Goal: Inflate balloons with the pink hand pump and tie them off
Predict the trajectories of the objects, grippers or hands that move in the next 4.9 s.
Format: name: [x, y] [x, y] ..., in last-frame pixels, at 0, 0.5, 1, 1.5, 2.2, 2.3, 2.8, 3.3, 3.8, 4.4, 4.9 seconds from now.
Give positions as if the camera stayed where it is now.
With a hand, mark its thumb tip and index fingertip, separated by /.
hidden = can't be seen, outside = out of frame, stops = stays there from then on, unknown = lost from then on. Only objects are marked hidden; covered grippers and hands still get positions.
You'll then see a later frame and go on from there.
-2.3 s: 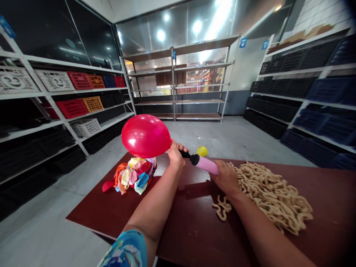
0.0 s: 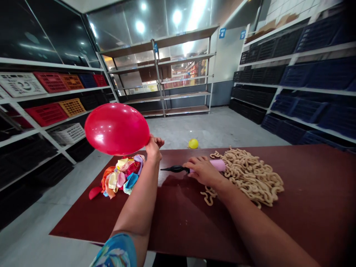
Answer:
plain red balloon: [117, 129] [154, 126] [201, 133] [218, 135] [227, 130] [230, 130] [194, 122] [204, 138] [206, 139] [202, 137] [195, 129]
pink hand pump: [199, 168] [189, 177] stops
short beige yarn piece: hidden hidden hidden hidden hidden hidden hidden hidden [251, 161] [245, 150] [219, 150]
left hand: [153, 132]/[155, 142] [177, 140]/[175, 149] [195, 162]/[198, 162] [201, 162]/[201, 166] [203, 158]/[201, 167] [201, 155]/[199, 164] [191, 150]/[190, 154] [189, 148]/[189, 154] [189, 147]/[189, 153] [186, 146]/[187, 151] [185, 144]/[187, 149]
right hand: [190, 174]/[184, 166] [185, 167]/[187, 161] [192, 163]/[189, 154] [200, 156]/[197, 150] [204, 154]/[200, 152] [204, 152]/[200, 152] [200, 157]/[204, 148] [249, 156]/[247, 155] [252, 161]/[251, 163] [253, 148]/[255, 148] [221, 144]/[219, 143]

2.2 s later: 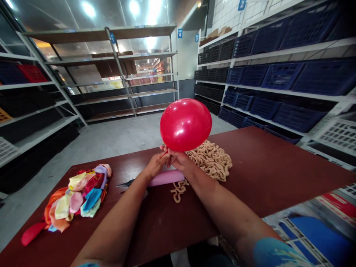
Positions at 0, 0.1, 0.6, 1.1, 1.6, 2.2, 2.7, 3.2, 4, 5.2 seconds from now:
plain red balloon: [186, 125] [188, 124] [157, 120] [169, 135] [170, 136] [166, 134] [158, 127] [167, 137] [159, 128] [164, 129]
short beige yarn piece: hidden hidden hidden hidden [209, 148] [203, 140] [181, 144] [162, 155] [161, 155] [147, 160]
left hand: [169, 154]/[169, 163] [167, 152]/[167, 161] [158, 149]/[157, 153] [156, 147]/[156, 153] [155, 146]/[156, 152] [153, 146]/[154, 150] [151, 144]/[153, 148] [158, 146]/[160, 151] [157, 145]/[156, 150] [152, 143]/[150, 149]
right hand: [168, 151]/[165, 149] [169, 149]/[166, 149] [168, 154]/[170, 145] [207, 144]/[206, 144] [209, 148]/[210, 150] [208, 137]/[210, 137] [181, 139]/[181, 137] [163, 154]/[160, 154] [159, 159]/[160, 153] [130, 145]/[135, 150]

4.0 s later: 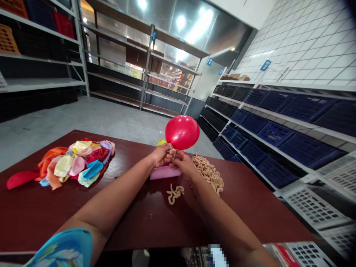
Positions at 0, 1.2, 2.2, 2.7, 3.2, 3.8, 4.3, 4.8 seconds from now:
plain red balloon: [182, 132] [189, 135] [202, 130] [171, 139] [179, 141] [172, 136] [174, 125] [176, 135]
short beige yarn piece: [174, 155] [162, 154] [175, 149] [169, 148] [172, 150] stops
right hand: [171, 157]/[171, 153] [161, 136]/[159, 141] [175, 150]/[174, 151] [173, 152]/[171, 151] [175, 151]/[175, 149] [176, 151]/[177, 154] [176, 150]/[175, 151] [175, 150]/[175, 149]

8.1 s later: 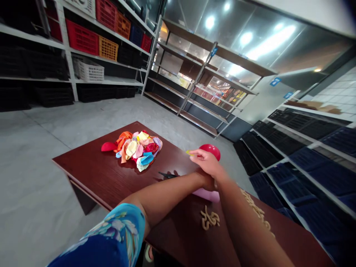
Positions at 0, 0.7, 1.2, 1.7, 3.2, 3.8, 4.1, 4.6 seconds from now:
pink hand pump: [203, 193] [203, 193] [203, 193] [203, 193] [210, 167] stops
red balloon with gold print: hidden [176, 140] [220, 170] [222, 182] [174, 130] [181, 131] [185, 138] [182, 142]
right hand: [192, 158]/[190, 153] [184, 144]/[182, 142] [225, 171]/[226, 167] [226, 180]/[225, 172] [210, 179]/[213, 170] [209, 179]/[212, 170] [209, 178]/[213, 170] [206, 179]/[211, 169]

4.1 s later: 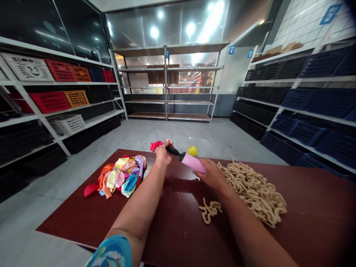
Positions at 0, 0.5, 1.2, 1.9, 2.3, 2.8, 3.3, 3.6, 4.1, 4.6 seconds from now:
pink hand pump: [190, 161] [188, 162] [190, 163] [196, 161] [197, 161] [194, 162] [195, 163] [191, 161] [195, 161] [190, 162]
red balloon with gold print: [156, 146] [154, 151] [131, 137] [155, 142] [135, 137] [150, 139] [139, 135] [150, 134] [132, 129] [150, 133]
left hand: [169, 142]/[167, 141] [162, 138]/[163, 148] [145, 131]/[148, 142] [167, 139]/[171, 152] [152, 132]/[154, 144] [169, 138]/[169, 150] [160, 134]/[159, 144] [168, 137]/[169, 143] [157, 136]/[154, 139] [169, 142]/[166, 144]
right hand: [196, 171]/[197, 160] [193, 173]/[194, 161] [202, 173]/[201, 166] [204, 167]/[203, 161] [206, 167]/[204, 161] [200, 168]/[200, 162] [202, 170]/[201, 163] [200, 167]/[200, 163] [203, 168]/[202, 162] [199, 169]/[198, 164]

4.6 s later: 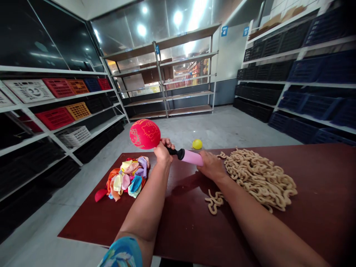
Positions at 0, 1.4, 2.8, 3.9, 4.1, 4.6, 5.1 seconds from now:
red balloon with gold print: [145, 134] [123, 134] [131, 136] [134, 137] [119, 140] [137, 138] [120, 138]
left hand: [165, 140]/[162, 143] [151, 137]/[149, 140] [161, 137]/[158, 144] [159, 139]/[157, 144] [150, 138]/[148, 143] [163, 141]/[161, 145] [152, 140]/[149, 143]

